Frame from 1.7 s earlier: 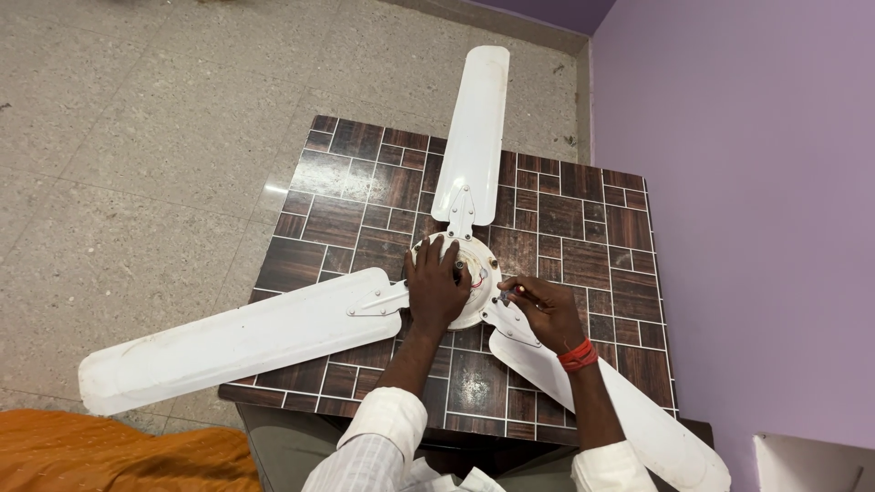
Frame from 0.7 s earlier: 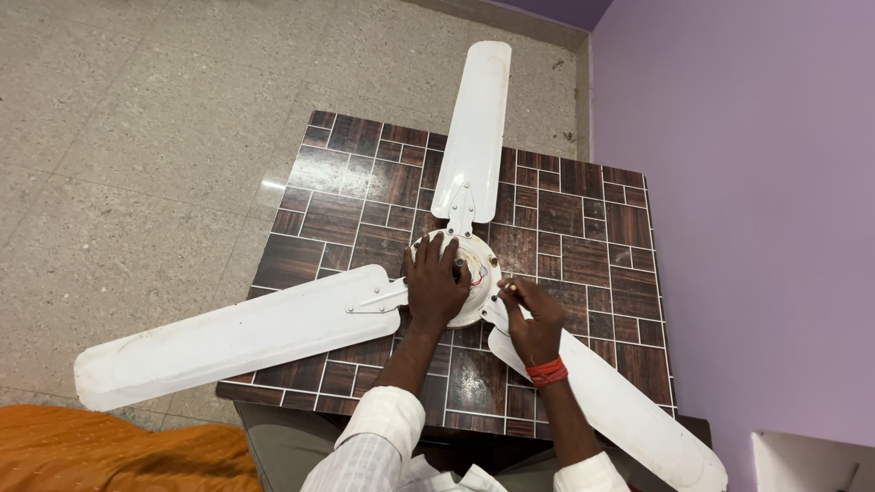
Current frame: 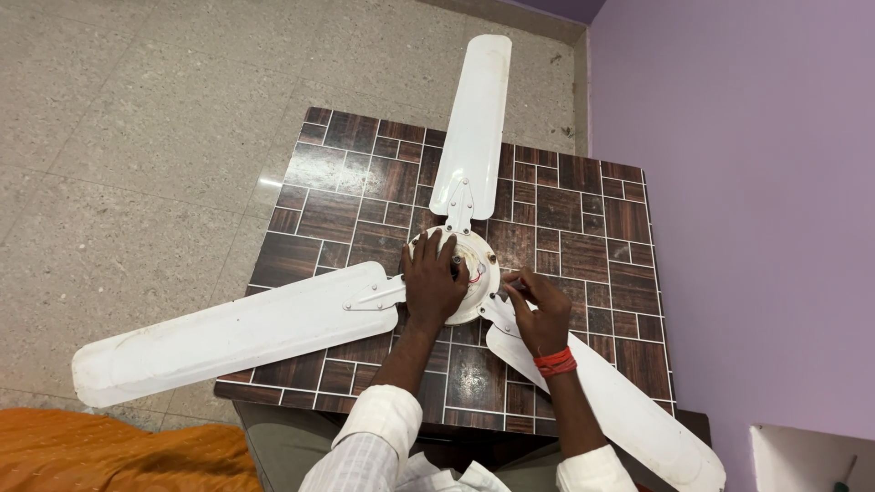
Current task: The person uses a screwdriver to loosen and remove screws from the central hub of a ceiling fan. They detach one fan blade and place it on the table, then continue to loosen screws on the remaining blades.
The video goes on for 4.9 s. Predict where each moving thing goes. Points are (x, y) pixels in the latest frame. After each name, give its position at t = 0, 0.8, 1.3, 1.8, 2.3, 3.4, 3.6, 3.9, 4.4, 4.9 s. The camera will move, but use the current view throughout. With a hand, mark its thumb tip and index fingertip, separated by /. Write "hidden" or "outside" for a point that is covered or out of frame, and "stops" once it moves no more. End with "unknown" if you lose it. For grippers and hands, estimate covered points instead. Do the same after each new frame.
white fan blade: (610, 396) (610, 396) (612, 403) (603, 414) (603, 417) (606, 414) (607, 414) (581, 398) stops
screwdriver with red-capped handle: (506, 288) (558, 293) hidden hidden hidden hidden hidden (560, 303) (516, 294) (507, 295)
right hand: (504, 287)/(511, 269) (550, 286)/(544, 279) (497, 336)/(534, 311) (493, 334)/(531, 317) (480, 357)/(525, 306) (485, 373)/(523, 305) (489, 373)/(524, 305) (532, 301)/(565, 280) (572, 272)/(549, 304) (551, 270)/(531, 302)

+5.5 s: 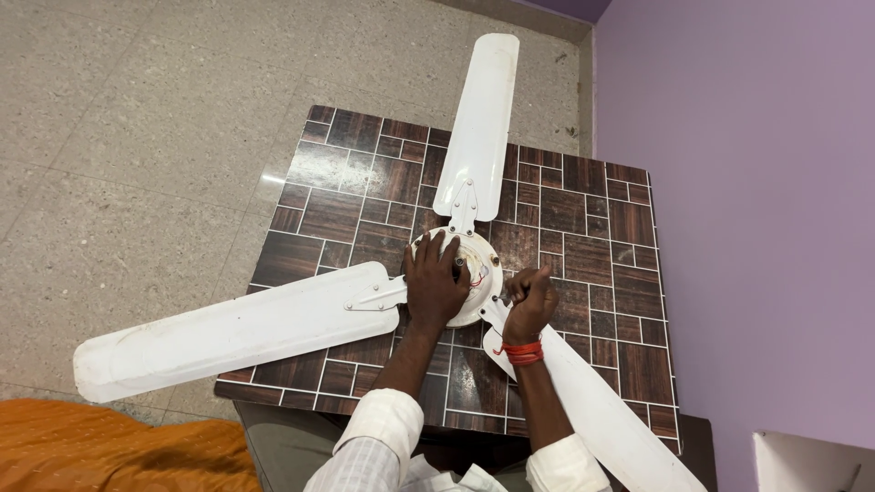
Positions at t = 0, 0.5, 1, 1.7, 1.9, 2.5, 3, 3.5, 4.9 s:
screwdriver with red-capped handle: (510, 298) (507, 297) (511, 296) (523, 291) (517, 290) (521, 299) (522, 305) (520, 300) (490, 282)
right hand: (549, 271)/(525, 295) (550, 263)/(536, 295) (551, 269)/(534, 283) (520, 284)/(523, 290) (509, 291)/(508, 295) (515, 305)/(512, 297) (525, 311)/(513, 301) (512, 304)/(515, 303) (506, 289)/(507, 289)

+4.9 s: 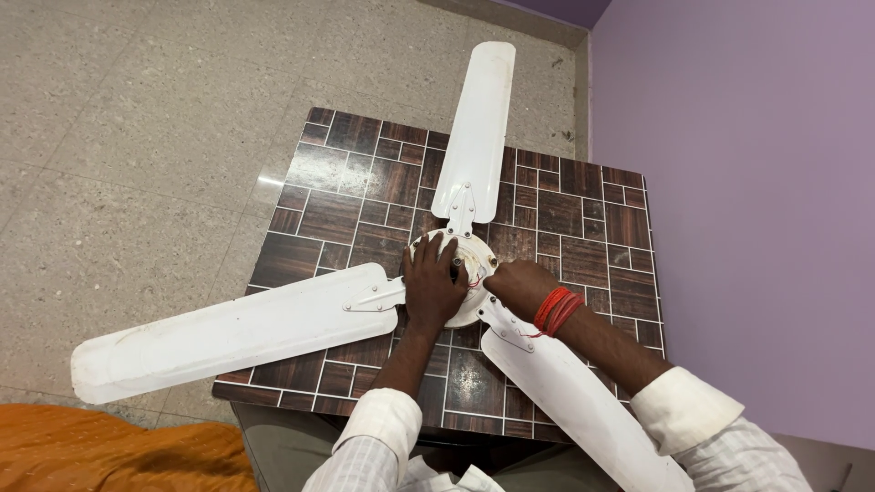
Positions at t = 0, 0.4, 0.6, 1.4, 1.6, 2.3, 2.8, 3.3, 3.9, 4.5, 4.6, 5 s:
screwdriver with red-capped handle: (489, 283) hidden hidden hidden hidden hidden hidden (508, 279) (516, 281) (517, 294) (519, 296) (517, 289)
right hand: (505, 291)/(507, 291) (500, 293)/(499, 285) (503, 288)/(495, 280) (500, 295)/(508, 279) (499, 295)/(499, 277) (495, 296)/(492, 265) (503, 292)/(495, 268) (501, 282)/(507, 262) (502, 282)/(513, 256) (515, 295)/(523, 283) (517, 295)/(527, 285) (527, 292)/(527, 277)

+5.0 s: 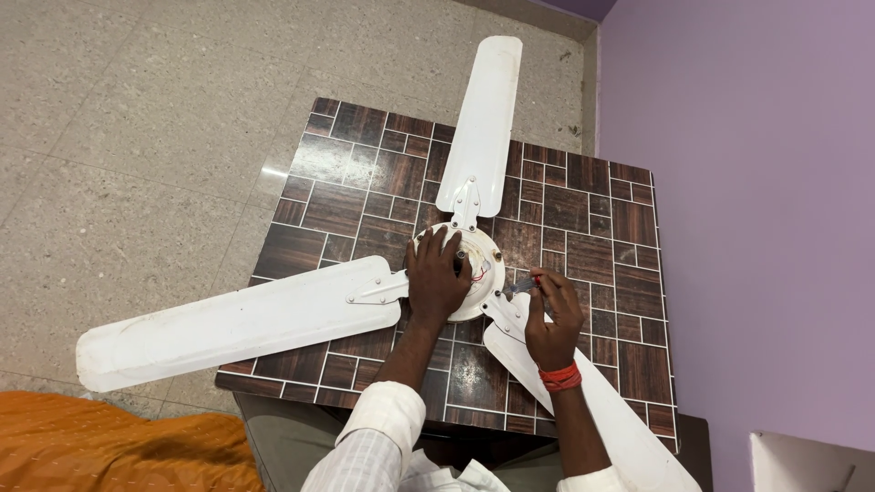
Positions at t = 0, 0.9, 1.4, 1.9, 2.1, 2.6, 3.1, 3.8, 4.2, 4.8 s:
right hand: (531, 287)/(531, 272) (523, 293)/(534, 291) (520, 295)/(529, 295) (532, 285)/(530, 271) (522, 287)/(531, 277) (524, 289)/(534, 275) (529, 288)/(535, 274) (519, 292)/(529, 287) (528, 293)/(537, 282) (534, 293)/(539, 278)

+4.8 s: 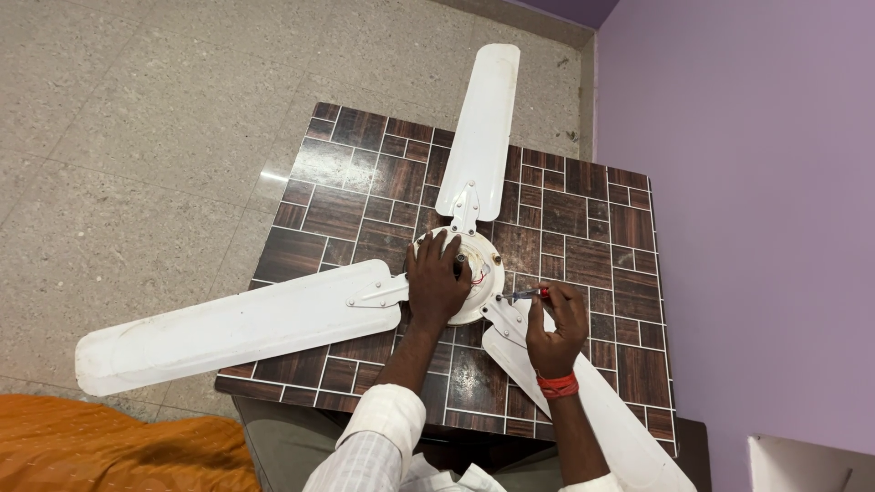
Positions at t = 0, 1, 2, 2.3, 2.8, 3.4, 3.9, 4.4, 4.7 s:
screwdriver with red-capped handle: (526, 294) (555, 314) (509, 299) (510, 298) (509, 306) (522, 337) (524, 345) (527, 346) (533, 344)
left hand: (466, 264)/(456, 238) (466, 263)/(456, 238) (465, 264)/(456, 237) (465, 263)/(455, 237) (466, 264)/(456, 237) (466, 261)/(455, 237) (466, 258)/(449, 233) (467, 266)/(440, 235) (493, 338)/(487, 310)
right hand: (535, 298)/(540, 283) (550, 305)/(553, 298) (490, 306)/(503, 293) (494, 301)/(501, 295) (496, 303)/(501, 298) (501, 328)/(508, 328) (507, 342)/(511, 337) stops

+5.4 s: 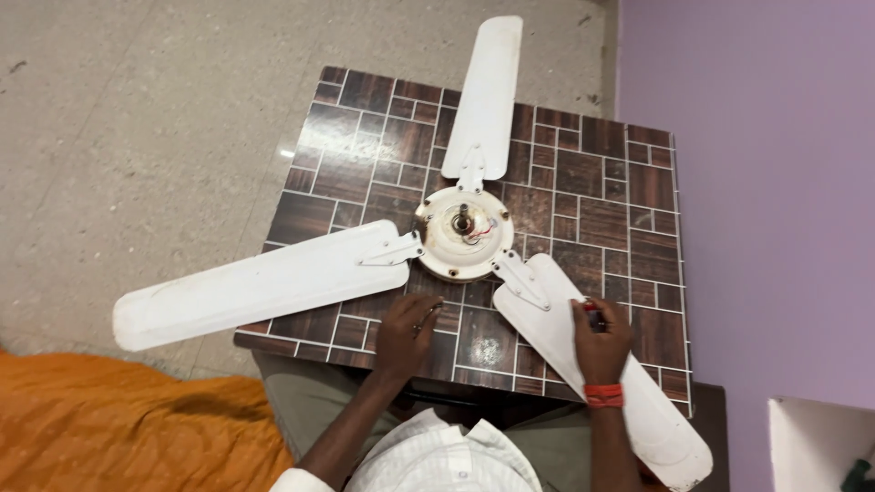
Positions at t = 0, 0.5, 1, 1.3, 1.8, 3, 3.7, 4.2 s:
white fan blade: (581, 366) (581, 366) (581, 366) (581, 366) (592, 364) (612, 337) (606, 316) (605, 307)
screwdriver with red-capped handle: (593, 316) (599, 318) (595, 322) (604, 325) (697, 392) (688, 445) (661, 403) (640, 392)
small dark screw: (436, 307) (405, 328) (409, 328) (401, 325) hidden hidden hidden hidden
left hand: (437, 312)/(438, 301) (403, 327)/(399, 320) (409, 330)/(400, 318) (411, 327)/(403, 315) (479, 323)/(472, 312) (560, 261)/(548, 241) (585, 305)/(580, 295) (594, 305)/(593, 299)
right hand: (573, 304)/(584, 304) (576, 311)/(593, 300) (572, 314)/(588, 301) (581, 314)/(597, 300) (690, 374)/(690, 369) (672, 424)/(668, 424) (648, 390)/(643, 394) (632, 386)/(637, 381)

